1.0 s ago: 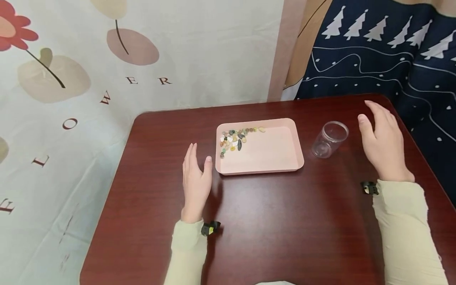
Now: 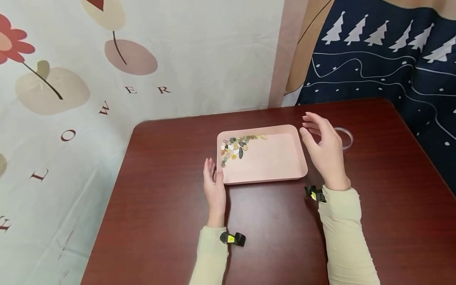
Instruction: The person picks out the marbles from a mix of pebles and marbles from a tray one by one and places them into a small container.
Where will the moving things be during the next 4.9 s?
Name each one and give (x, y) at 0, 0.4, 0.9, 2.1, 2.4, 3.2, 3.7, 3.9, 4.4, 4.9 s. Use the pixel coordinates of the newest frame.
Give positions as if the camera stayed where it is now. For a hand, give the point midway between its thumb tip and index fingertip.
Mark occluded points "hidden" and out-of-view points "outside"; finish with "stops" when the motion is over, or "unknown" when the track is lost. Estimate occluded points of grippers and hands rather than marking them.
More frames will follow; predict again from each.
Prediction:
left hand: (208, 164) (206, 157) (207, 146) (212, 139) (213, 141) (209, 155) (212, 157) stops
right hand: (298, 120) (301, 121) (300, 122) (270, 123) (266, 124) (256, 129) (253, 133) (251, 136) (250, 138) (248, 141)

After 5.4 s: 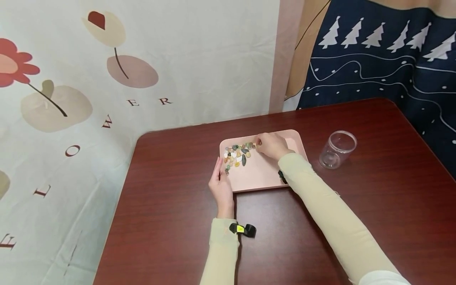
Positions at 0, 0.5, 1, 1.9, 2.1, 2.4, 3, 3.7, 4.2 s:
green glass marble: (258, 143) (262, 142) (266, 141) (278, 152) (283, 149) (294, 144) (318, 139) (338, 135) (349, 134)
right hand: (251, 147) (253, 143) (257, 143) (270, 153) (274, 152) (286, 146) (310, 139) (331, 135) (342, 133)

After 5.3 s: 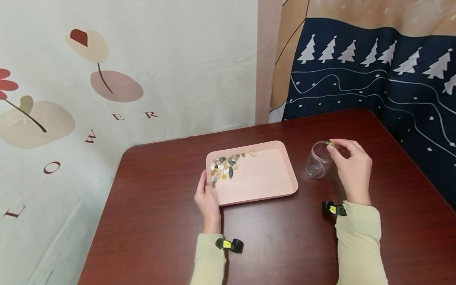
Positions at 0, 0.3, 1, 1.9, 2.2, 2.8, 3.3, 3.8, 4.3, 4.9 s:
green glass marble: (332, 144) (332, 144) (333, 144) (332, 144) (313, 172) stops
right hand: (326, 142) (326, 143) (328, 142) (327, 144) (327, 143) (329, 142) (335, 138) (326, 138) (308, 141) (288, 146)

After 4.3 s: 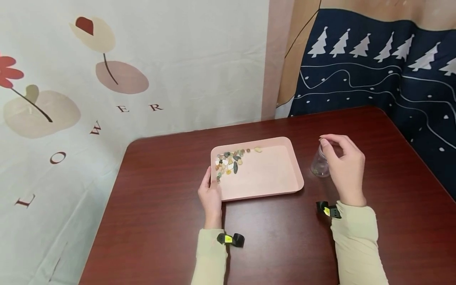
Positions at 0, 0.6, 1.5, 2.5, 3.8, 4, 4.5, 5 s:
right hand: (317, 138) (296, 143) (275, 138) (253, 137) (242, 148) (242, 149) stops

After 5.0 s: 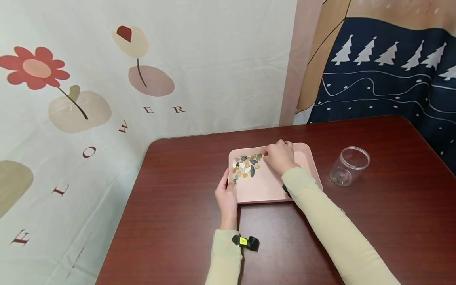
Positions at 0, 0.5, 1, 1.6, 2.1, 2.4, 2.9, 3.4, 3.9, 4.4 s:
brown glass marble: (265, 155) (265, 155) (266, 152) (266, 147) (267, 147) (271, 148) (279, 151) (287, 154) (298, 153) (315, 150)
right hand: (258, 156) (260, 159) (260, 153) (258, 148) (260, 148) (264, 149) (272, 151) (280, 155) (292, 155) (309, 151)

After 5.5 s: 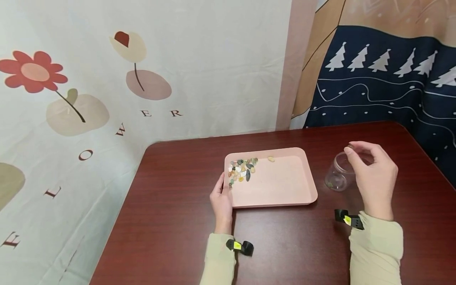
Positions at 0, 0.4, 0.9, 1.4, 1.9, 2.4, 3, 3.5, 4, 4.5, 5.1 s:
brown glass marble: (349, 146) (357, 147) (358, 149) (358, 150) (356, 152) (353, 153) (351, 153) (350, 154) (350, 154) (349, 154) (336, 185)
right hand: (344, 145) (354, 146) (354, 148) (352, 149) (351, 150) (349, 151) (348, 153) stops

